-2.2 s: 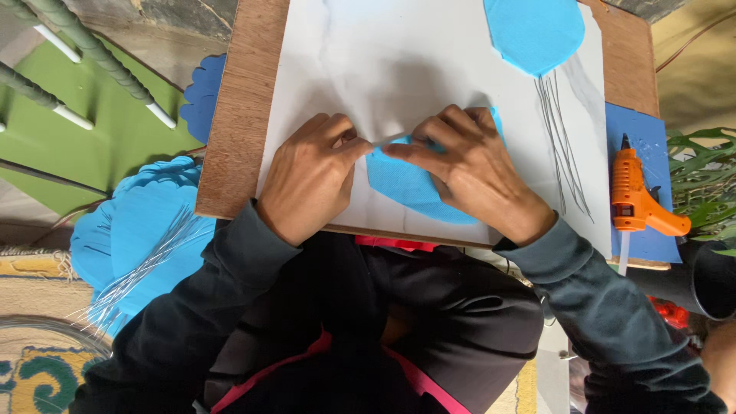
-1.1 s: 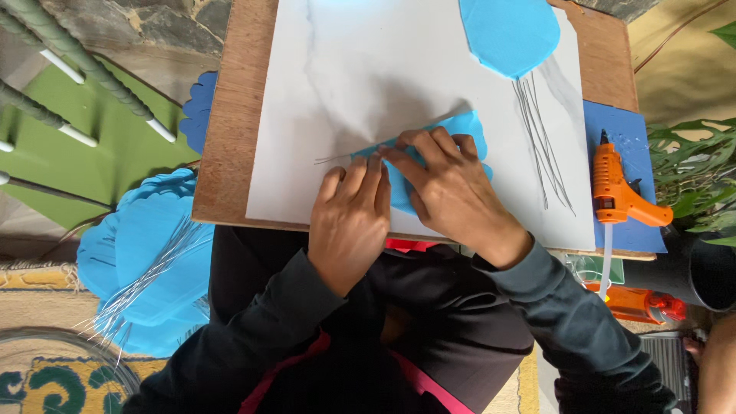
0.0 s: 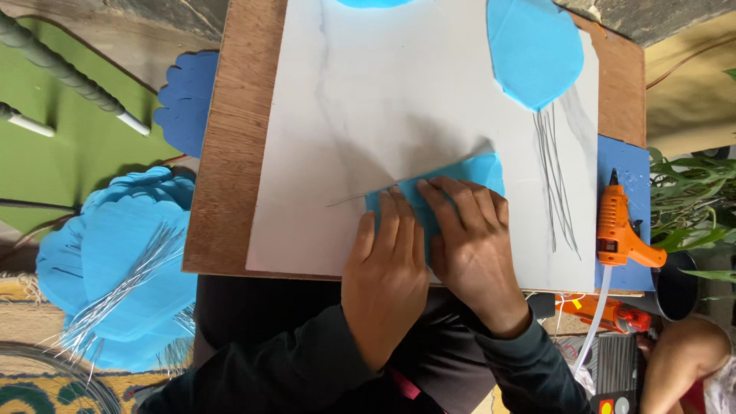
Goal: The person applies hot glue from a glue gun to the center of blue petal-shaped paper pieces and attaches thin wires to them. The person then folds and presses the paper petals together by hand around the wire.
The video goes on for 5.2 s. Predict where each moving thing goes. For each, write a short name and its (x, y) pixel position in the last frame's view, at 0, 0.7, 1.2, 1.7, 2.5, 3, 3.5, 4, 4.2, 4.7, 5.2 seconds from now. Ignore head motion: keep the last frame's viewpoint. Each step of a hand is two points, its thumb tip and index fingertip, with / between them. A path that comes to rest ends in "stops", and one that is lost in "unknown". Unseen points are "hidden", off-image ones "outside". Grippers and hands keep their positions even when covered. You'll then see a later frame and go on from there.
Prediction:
blue paper petal with wire stem: (430, 205) (435, 197) (435, 198) (429, 203) (431, 203) (434, 218) (443, 205) (448, 199) (442, 213) (447, 201) (448, 203)
left hand: (418, 243)/(406, 207) (432, 235)/(417, 198) (435, 229)/(420, 203) (395, 267)/(381, 229) (379, 269)/(363, 229) (366, 276)/(356, 246) (385, 255)/(383, 228) (403, 238)/(403, 212) (405, 230)/(402, 207) (424, 225)/(421, 205) (435, 222)/(432, 195)
right hand: (444, 226)/(423, 187) (431, 211)/(426, 180) (436, 209)/(433, 178) (449, 221)/(420, 188) (416, 243)/(380, 205) (471, 254)/(483, 274) (423, 224)/(408, 197) (424, 216)/(410, 190) (492, 223)/(462, 179) (465, 203)/(444, 194) (472, 204)/(452, 194)

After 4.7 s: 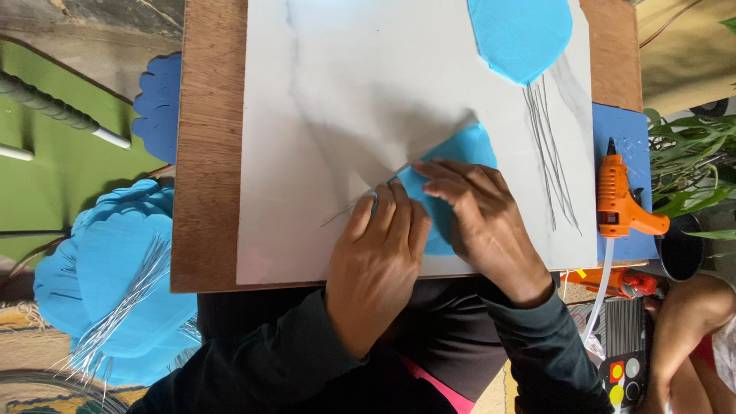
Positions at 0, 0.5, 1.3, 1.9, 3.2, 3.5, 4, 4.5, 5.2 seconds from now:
blue paper petal with wire stem: (435, 193) (436, 194) (449, 198) (445, 208) stops
left hand: (409, 225)/(406, 202) (422, 219)/(417, 190) (429, 220)/(426, 188) (411, 405)/(437, 388) outside (502, 401)/(503, 407) (489, 399)/(474, 402) (487, 407)/(494, 402) outside
right hand: (452, 195)/(429, 189) (460, 195)/(437, 188) (491, 206)/(476, 167) (493, 387)/(493, 385) (525, 397)/(490, 385) (514, 405)/(484, 391) outside/(477, 401) (509, 401)/(481, 387) outside

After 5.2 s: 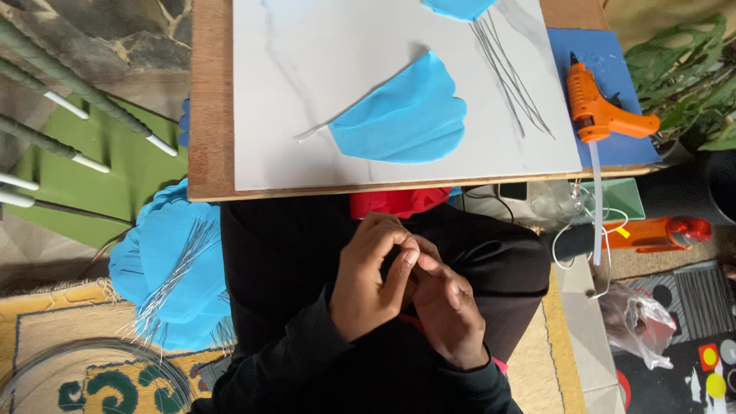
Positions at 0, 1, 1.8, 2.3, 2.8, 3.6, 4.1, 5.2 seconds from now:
blue paper petal with wire stem: (405, 115) (395, 107) (401, 121) (390, 131) (386, 131) (390, 129) (381, 132) (378, 125)
left hand: (410, 249)/(409, 256) (404, 145)/(389, 114) (391, 147)/(383, 117) (390, 145)/(377, 106) (387, 144)/(372, 104) (382, 143)/(363, 101) (375, 142)/(354, 103) (382, 148)/(351, 110)
right hand: (452, 284)/(419, 258) (418, 114)/(398, 83) (431, 102)/(417, 72) (403, 116)/(383, 99) (406, 119)/(383, 97) (417, 115)/(401, 95) (379, 115)/(379, 112) (393, 122)/(376, 95)

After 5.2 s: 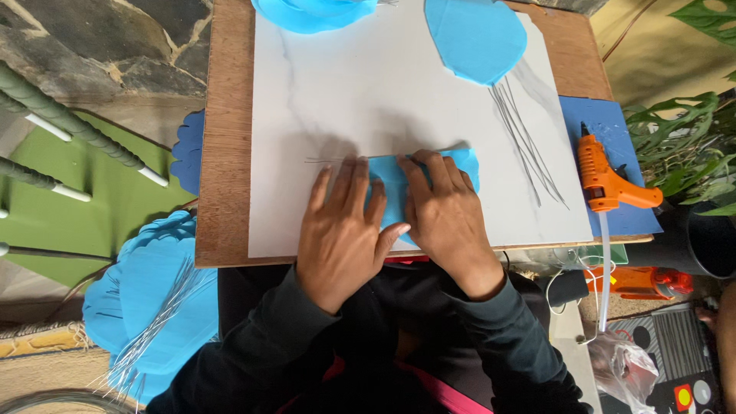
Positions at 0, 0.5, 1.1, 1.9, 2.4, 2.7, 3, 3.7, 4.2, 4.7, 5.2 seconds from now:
blue paper petal with wire stem: (400, 192) (406, 191) (400, 192) (401, 191) (405, 194) (415, 193) (418, 193) (415, 186) (415, 190) (415, 193) (423, 196)
left hand: (409, 224)/(378, 181) (414, 217)/(375, 170) (404, 235)/(375, 181) (354, 195)/(342, 171) (356, 191)/(340, 173) (349, 196)/(334, 158) (413, 206)/(410, 175) (410, 204)/(410, 171) (415, 207)/(410, 183) (414, 216)/(409, 179) (420, 218)/(409, 174)
right hand: (417, 192)/(402, 165) (417, 189)/(410, 163) (413, 191)/(413, 157) (417, 191)/(414, 157) (418, 191)/(416, 160) (431, 189)/(433, 155) (422, 188)/(416, 162) (417, 191)/(413, 163) (424, 189)/(417, 165) (424, 188)/(417, 162) (445, 189)/(442, 163)

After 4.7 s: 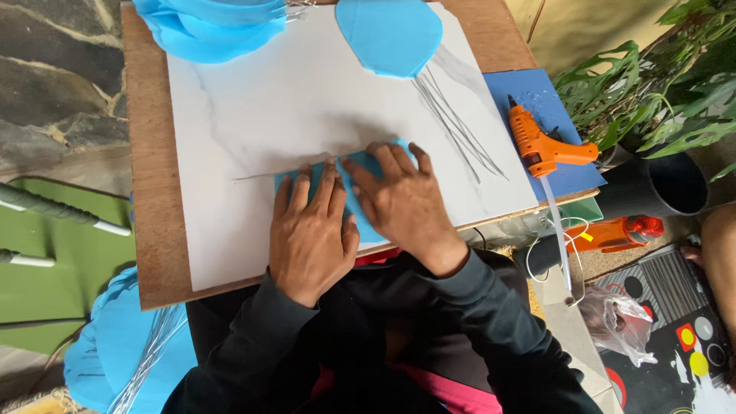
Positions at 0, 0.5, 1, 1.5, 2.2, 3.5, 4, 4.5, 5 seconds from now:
blue paper petal with wire stem: (350, 195) (356, 197) (366, 194) (365, 199) (354, 201) (351, 195) (349, 196) (356, 193) (348, 201)
left hand: (352, 219)/(340, 184) (356, 219)/(338, 179) (367, 221)/(344, 174) (340, 217)/(330, 221) (341, 211)/(339, 181) (344, 211)/(327, 174) (344, 212)/(325, 176) (337, 211)/(323, 167) (310, 210)/(310, 180)
right hand: (358, 189)/(346, 166) (376, 186)/(367, 162) (398, 158)/(392, 134) (405, 162)/(409, 140) (368, 184)/(352, 171) (379, 191)/(357, 163) (382, 192)/(356, 163) (391, 187)/(372, 155) (365, 201)/(353, 164)

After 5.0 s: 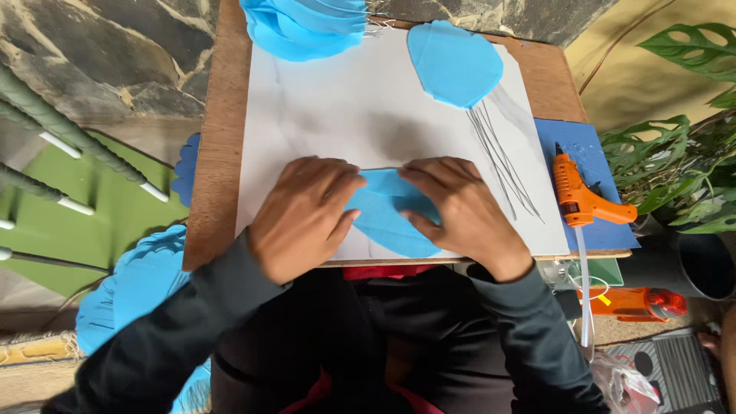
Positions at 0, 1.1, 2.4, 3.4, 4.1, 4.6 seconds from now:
blue paper petal with wire stem: (391, 207) (402, 193) (410, 189) (404, 191) (398, 185) (389, 186)
left hand: (354, 208)/(362, 180) (365, 208)/(376, 201) (384, 210)/(389, 181) (383, 213)/(390, 178) (390, 226)/(387, 182) (413, 247)/(397, 207)
right hand: (405, 211)/(402, 174) (404, 156)/(407, 128) (438, 189)/(435, 170) (427, 194)/(423, 160) (395, 191)/(388, 168) (405, 188)/(383, 169)

